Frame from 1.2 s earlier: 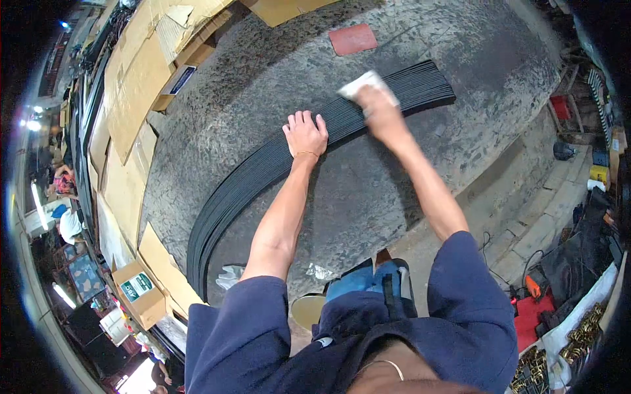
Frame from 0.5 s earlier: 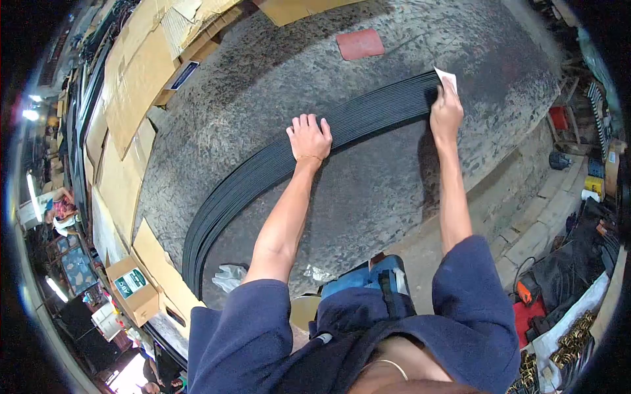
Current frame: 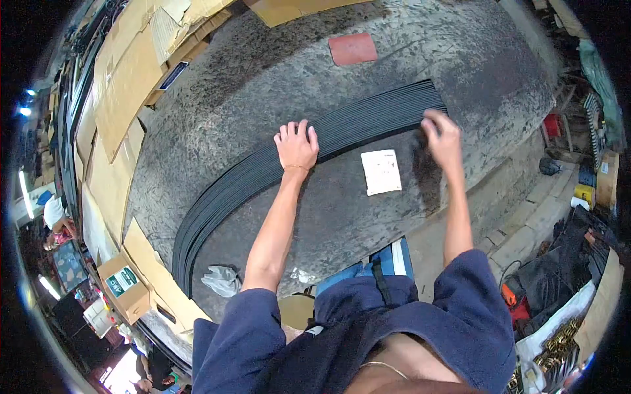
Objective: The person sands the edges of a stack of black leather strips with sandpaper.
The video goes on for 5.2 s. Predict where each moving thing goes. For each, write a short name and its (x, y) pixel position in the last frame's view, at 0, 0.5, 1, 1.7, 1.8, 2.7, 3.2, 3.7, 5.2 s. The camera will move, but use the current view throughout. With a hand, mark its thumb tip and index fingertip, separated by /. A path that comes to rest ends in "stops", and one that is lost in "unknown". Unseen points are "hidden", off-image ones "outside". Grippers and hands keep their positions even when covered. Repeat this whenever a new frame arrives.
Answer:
grey cloth rag: (222, 281) (222, 281) (222, 281) (222, 281) (222, 281) (222, 281) (222, 281) (222, 281) (430, 80)
stack of black leather strips: (266, 165) (335, 130) (355, 121) (355, 123) (354, 124) (349, 129) (313, 142) (229, 187) (300, 151)
left hand: (311, 129)/(304, 121) (403, 109)/(395, 88) (407, 115)/(400, 93) (404, 113)/(398, 92) (404, 114)/(398, 92) (409, 137)/(391, 98) (388, 138)/(361, 101) (371, 135)/(346, 108) (376, 139)/(347, 105)
right hand: (424, 122)/(426, 114) (428, 76)/(431, 78) (425, 69)/(425, 74) (432, 85)/(429, 80) (432, 84)/(430, 80) (415, 153)/(407, 112) (423, 147)/(423, 127) (253, 220)/(249, 217) (429, 90)/(428, 76)

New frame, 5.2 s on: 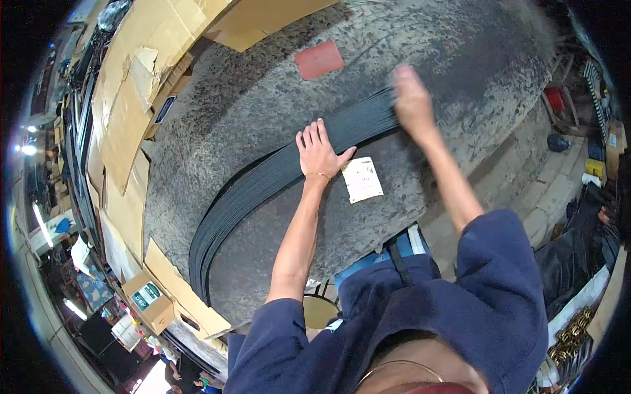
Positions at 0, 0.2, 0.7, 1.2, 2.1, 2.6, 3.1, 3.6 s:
grey cloth rag: (398, 79) (336, 113) (363, 118) (397, 112) (375, 88) (420, 122) (436, 136) (454, 139)
left hand: (352, 148)/(318, 119) (349, 152)/(319, 121) (351, 148)/(318, 119) (353, 148)/(316, 117) (353, 146)/(315, 114) (362, 148)/(331, 108) (400, 133)/(385, 91) (394, 132)/(369, 94)
right hand: (397, 90)/(394, 75) (354, 132)/(342, 116) (383, 138)/(369, 122) (418, 131)/(409, 112) (385, 105)/(393, 84) (431, 127)/(436, 124) (442, 147)/(452, 132) (387, 113)/(388, 84)

